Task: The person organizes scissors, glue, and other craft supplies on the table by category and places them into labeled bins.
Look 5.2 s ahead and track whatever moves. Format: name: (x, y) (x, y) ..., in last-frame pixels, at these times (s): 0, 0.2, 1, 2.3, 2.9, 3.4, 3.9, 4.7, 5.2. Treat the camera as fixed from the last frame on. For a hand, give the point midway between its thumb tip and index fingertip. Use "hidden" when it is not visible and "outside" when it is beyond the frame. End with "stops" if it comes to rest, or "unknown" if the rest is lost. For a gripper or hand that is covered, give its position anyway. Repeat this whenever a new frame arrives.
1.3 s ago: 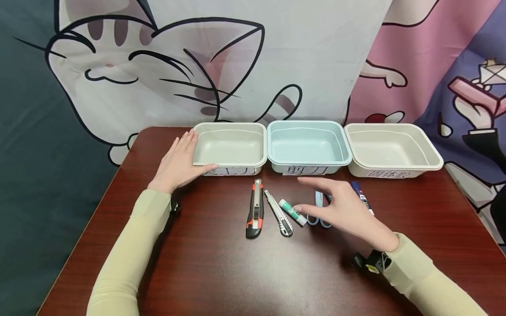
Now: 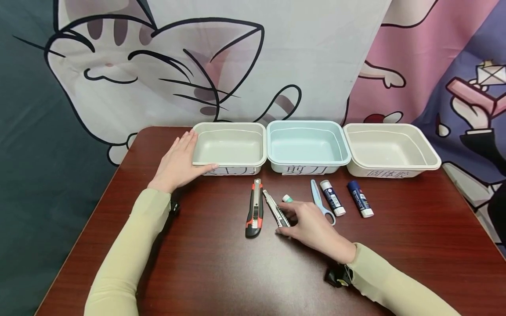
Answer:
small silver utility knife: (277, 212) (277, 212) (280, 210) (281, 176) (266, 153) (250, 136) (233, 140) (222, 160) (222, 160)
right hand: (276, 218) (274, 215) (279, 211) (282, 180) (267, 155) (250, 136) (235, 142) (232, 139) (231, 127)

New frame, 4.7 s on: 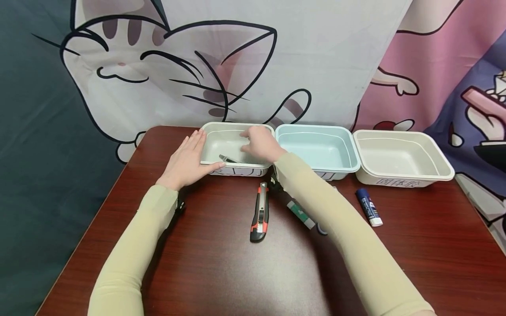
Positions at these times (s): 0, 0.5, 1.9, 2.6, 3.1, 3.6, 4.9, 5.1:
red and black utility knife: (260, 212) (260, 212) (260, 212) (260, 212) (260, 213) (257, 214) (249, 217) (249, 217)
right hand: (239, 141) (240, 129) (263, 161) (260, 198) (260, 208) (250, 211) (256, 226) (256, 226)

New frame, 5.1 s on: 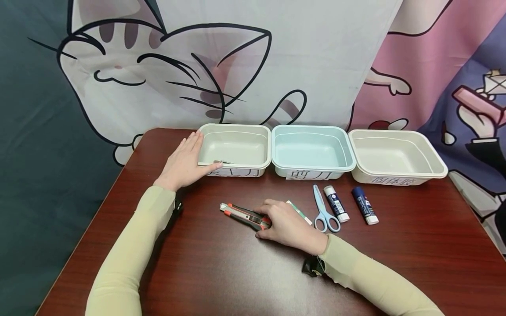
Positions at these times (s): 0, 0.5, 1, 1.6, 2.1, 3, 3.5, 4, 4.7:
red and black utility knife: (247, 217) (245, 220) (245, 212) (250, 196) (256, 169) (243, 130) (236, 134) (237, 151) (236, 155)
right hand: (253, 226) (255, 224) (257, 215) (263, 199) (266, 174) (252, 135) (243, 137) (242, 150) (240, 137)

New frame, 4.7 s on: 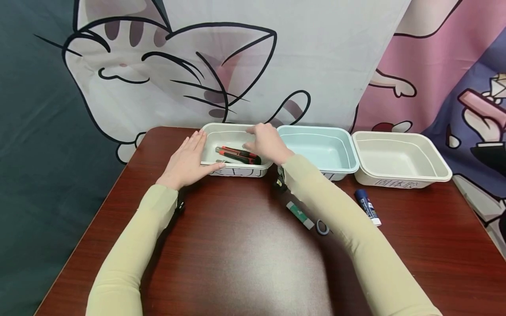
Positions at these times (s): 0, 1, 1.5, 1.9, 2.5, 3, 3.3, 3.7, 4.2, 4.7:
light blue scissors: (323, 224) (323, 224) (323, 224) (323, 224) (323, 224) (323, 224) (323, 224) (323, 224) (330, 209) (330, 208)
right hand: (243, 137) (257, 135) (268, 147) (286, 154) (306, 168) (317, 189) (321, 204) (322, 218) (320, 217) (317, 219)

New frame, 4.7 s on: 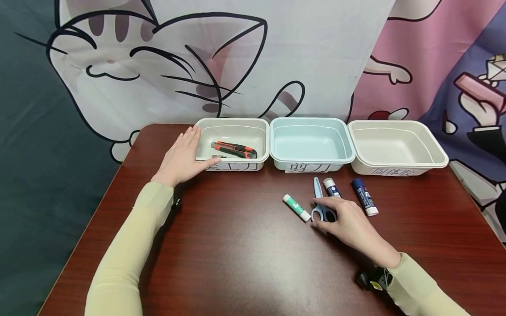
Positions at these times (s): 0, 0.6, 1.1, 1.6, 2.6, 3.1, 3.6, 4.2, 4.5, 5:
light blue scissors: (320, 203) (326, 216) (330, 221) (331, 220) (335, 222) (336, 223) (337, 221) (335, 199) (335, 185) (335, 165)
right hand: (314, 211) (322, 227) (335, 229) (343, 233) (347, 229) (348, 233) (348, 230) (348, 207) (347, 194) (347, 174)

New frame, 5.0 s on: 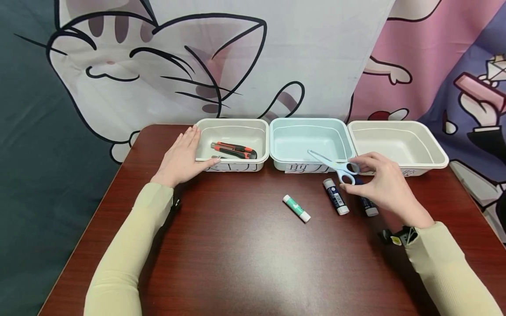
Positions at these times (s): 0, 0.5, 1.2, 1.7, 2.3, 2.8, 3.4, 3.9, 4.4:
light blue scissors: (335, 166) (342, 133) (317, 124) (306, 140) (305, 148) stops
right hand: (347, 174) (352, 143) (327, 130) (317, 143) (316, 144) (316, 134) (324, 126) (322, 135) (313, 160)

